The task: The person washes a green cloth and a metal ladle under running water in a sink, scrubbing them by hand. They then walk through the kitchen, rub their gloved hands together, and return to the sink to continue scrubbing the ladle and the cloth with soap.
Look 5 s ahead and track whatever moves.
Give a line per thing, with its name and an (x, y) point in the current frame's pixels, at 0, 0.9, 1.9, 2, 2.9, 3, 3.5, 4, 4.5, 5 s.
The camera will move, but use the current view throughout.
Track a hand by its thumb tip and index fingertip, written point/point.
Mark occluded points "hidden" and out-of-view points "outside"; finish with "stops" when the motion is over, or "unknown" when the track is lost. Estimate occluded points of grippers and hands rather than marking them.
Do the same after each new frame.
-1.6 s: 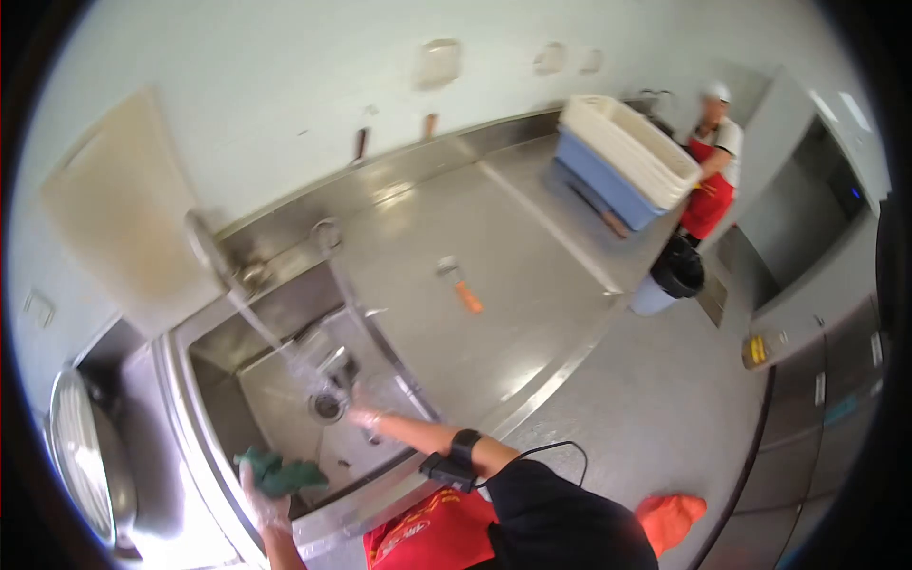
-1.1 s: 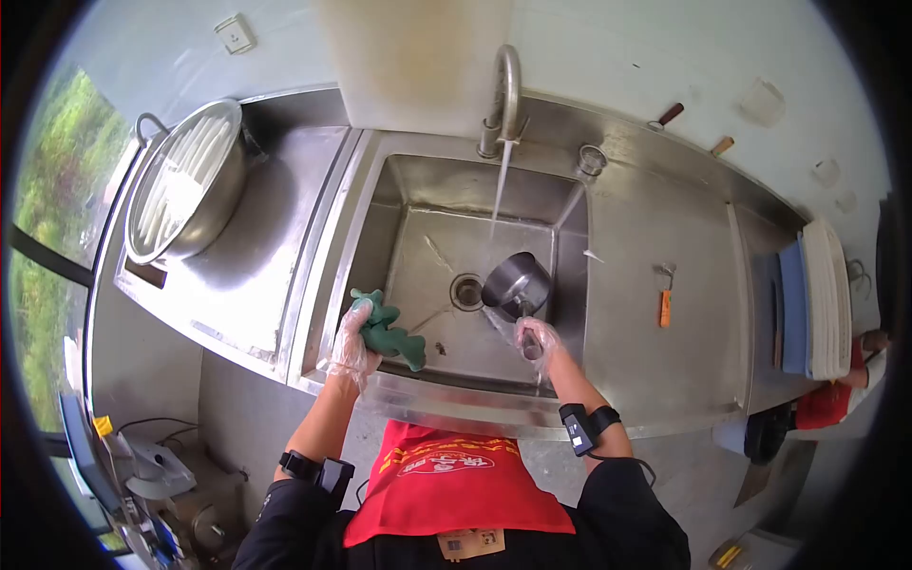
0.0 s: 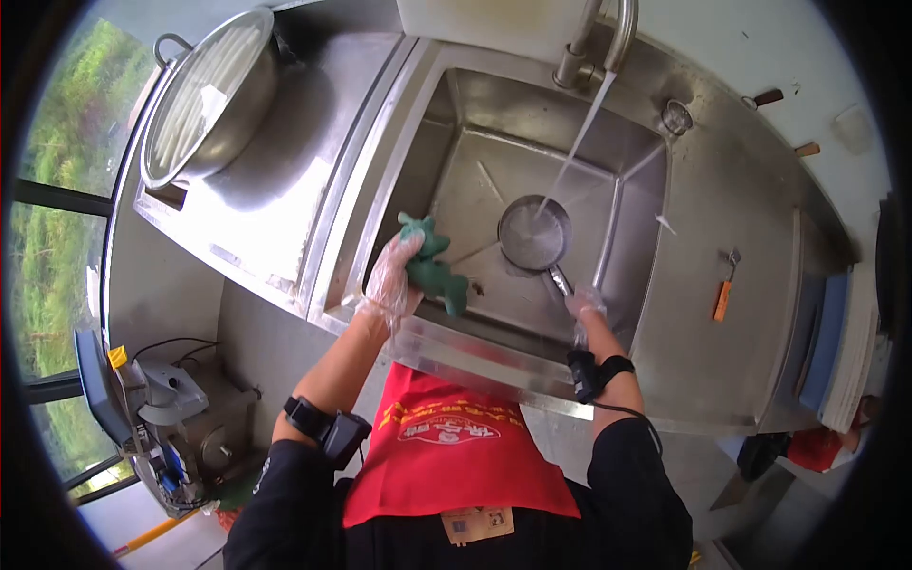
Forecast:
green cloth: (432, 266) (536, 245) (534, 234) (534, 234) (534, 234) (534, 234) (534, 234) hidden hidden hidden
left hand: (415, 237)/(427, 223) (493, 218)/(486, 212) (399, 254)/(409, 257) (401, 254)/(413, 258) (387, 332)/(383, 354) (382, 337)/(384, 353) (533, 407)/(522, 403) (721, 501)/(717, 484) (737, 475)/(734, 482) (764, 516)/(763, 516)
right hand: (565, 296)/(577, 288) (579, 220)/(574, 225) (557, 302)/(569, 285) (559, 301)/(567, 286) (551, 563)/(544, 568) outside outside outside outside outside

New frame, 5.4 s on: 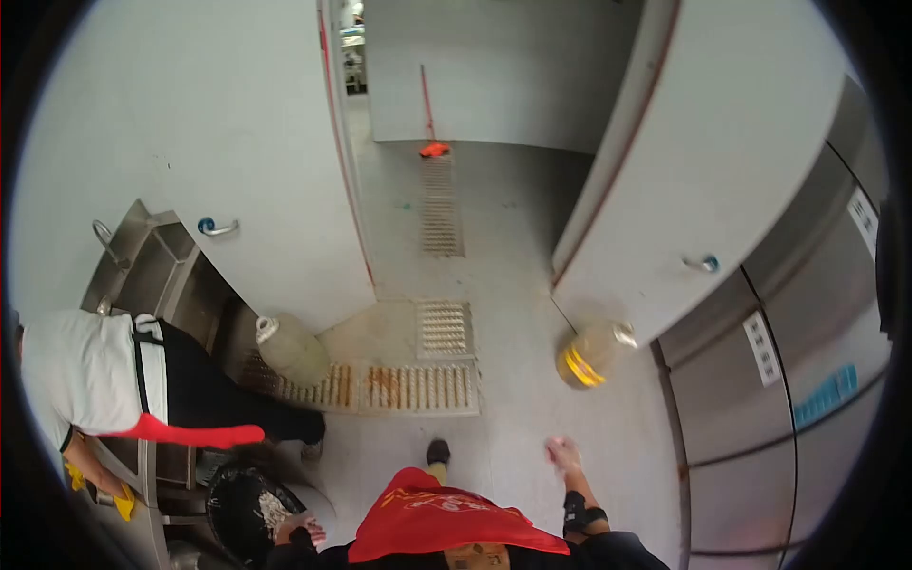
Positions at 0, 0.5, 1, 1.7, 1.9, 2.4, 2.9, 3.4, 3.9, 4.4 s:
left hand: (313, 514)/(318, 523) (409, 282)/(410, 284) (387, 210)/(389, 219) (363, 141)/(363, 148) (339, 146)/(340, 153) (318, 105)/(317, 110) (293, 90)/(293, 93) (305, 71)/(304, 74) (313, 73)/(311, 76) (350, 55)/(349, 58)
right hand: (550, 448)/(550, 454) (583, 336)/(585, 336) (504, 185)/(507, 187) (435, 107)/(435, 107) (408, 103)/(409, 102) (388, 96)/(389, 96) (350, 85)/(350, 85) (353, 78)/(354, 78) (361, 72)/(361, 72) (378, 57)/(378, 58)

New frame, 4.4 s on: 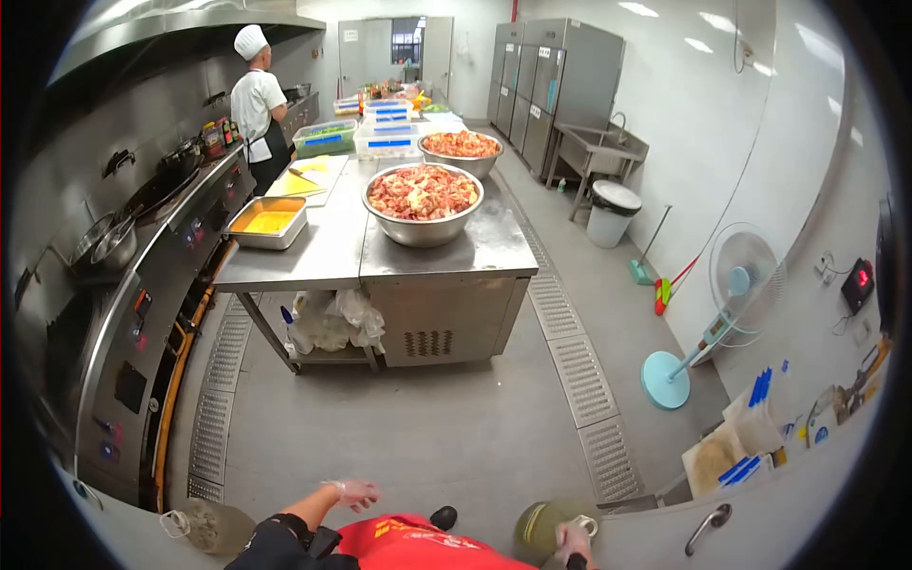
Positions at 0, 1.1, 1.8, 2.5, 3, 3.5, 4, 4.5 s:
left hand: (379, 492)/(378, 495) (576, 218)/(568, 225) (559, 169)/(558, 173) (520, 161)/(523, 163) (515, 141)/(517, 142) (503, 134)/(504, 134) (498, 134)/(498, 134) (491, 149)/(492, 148)
right hand: (558, 528)/(560, 532) (637, 294)/(639, 296) (641, 264)/(643, 267) (580, 159)/(581, 160) (555, 136)/(555, 137) (536, 134)/(538, 138) (526, 140)/(529, 145) (523, 162)/(527, 164)

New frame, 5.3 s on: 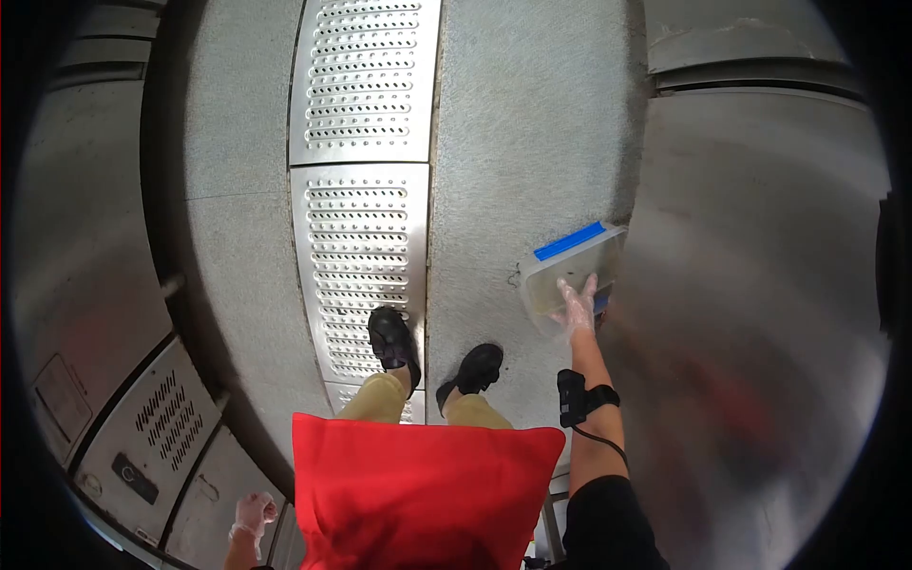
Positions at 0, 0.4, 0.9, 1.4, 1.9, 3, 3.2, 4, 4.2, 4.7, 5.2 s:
left hand: (266, 497)/(268, 503) (248, 477)/(250, 483) outside/(388, 500) unknown
right hand: (561, 282)/(580, 276) (559, 279)/(553, 276) (725, 442)/(713, 449) unknown

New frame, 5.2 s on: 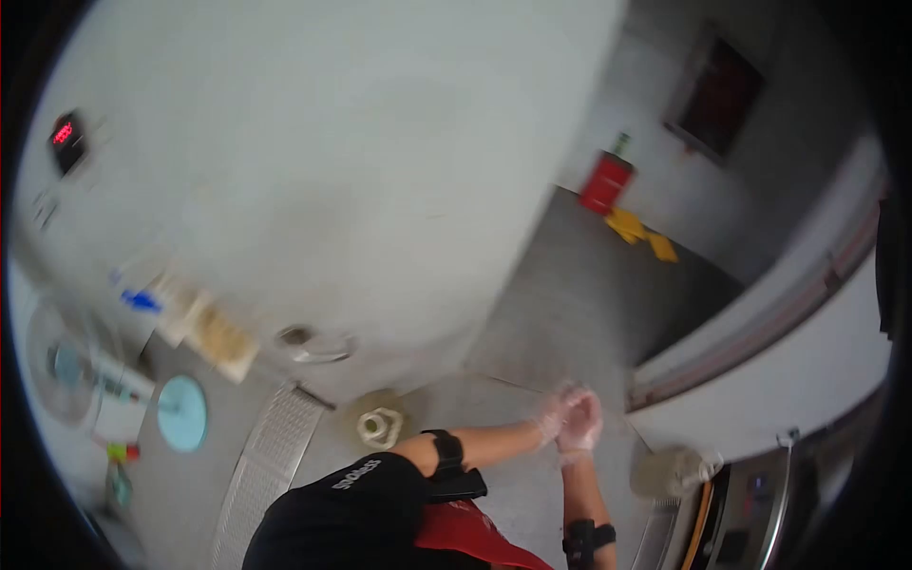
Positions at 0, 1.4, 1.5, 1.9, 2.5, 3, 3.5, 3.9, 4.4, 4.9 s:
left hand: (572, 393)/(578, 390) (552, 127)/(557, 126) (535, 118)/(538, 117) (495, 87)/(497, 86) (457, 56)/(458, 55) (466, 43)/(467, 42) (474, 38)/(476, 38) (492, 37)/(494, 38) (509, 34)/(511, 35) (527, 33)/(530, 35)
right hand: (597, 399)/(586, 394) (565, 118)/(563, 117) (547, 107)/(545, 107) (503, 78)/(502, 79) (462, 50)/(461, 50) (469, 41)/(468, 41) (477, 38)/(476, 38) (495, 36)/(494, 35) (512, 33)/(511, 33) (530, 34)/(529, 34)

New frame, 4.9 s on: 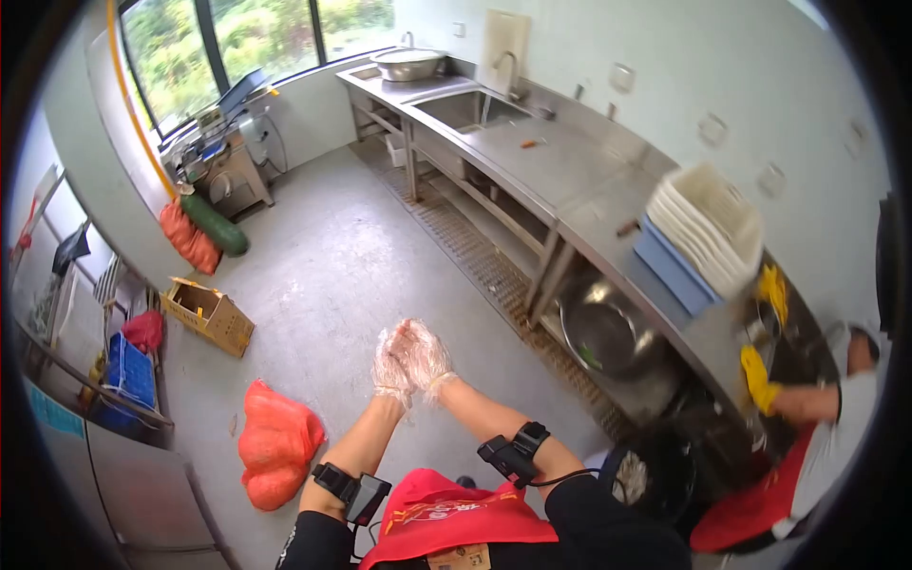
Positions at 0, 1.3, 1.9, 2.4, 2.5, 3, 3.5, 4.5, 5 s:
green cloth: hidden (459, 92) (475, 122) (469, 118) (467, 111) (464, 110) (469, 110) (468, 109) (456, 103)
left hand: (384, 332)/(407, 322) (456, 91)/(467, 98) (472, 116)/(471, 121) (469, 113)/(471, 122) (470, 114)/(474, 122) (467, 118)/(470, 120) (468, 109)/(469, 111) stops
right hand: (413, 323)/(405, 326) (467, 90)/(467, 92) (475, 125)/(478, 129) (466, 114)/(470, 118) (459, 100)/(463, 105) (465, 98)/(466, 97) (473, 101)/(471, 106) (477, 107)/(474, 113) (458, 94)/(462, 95)

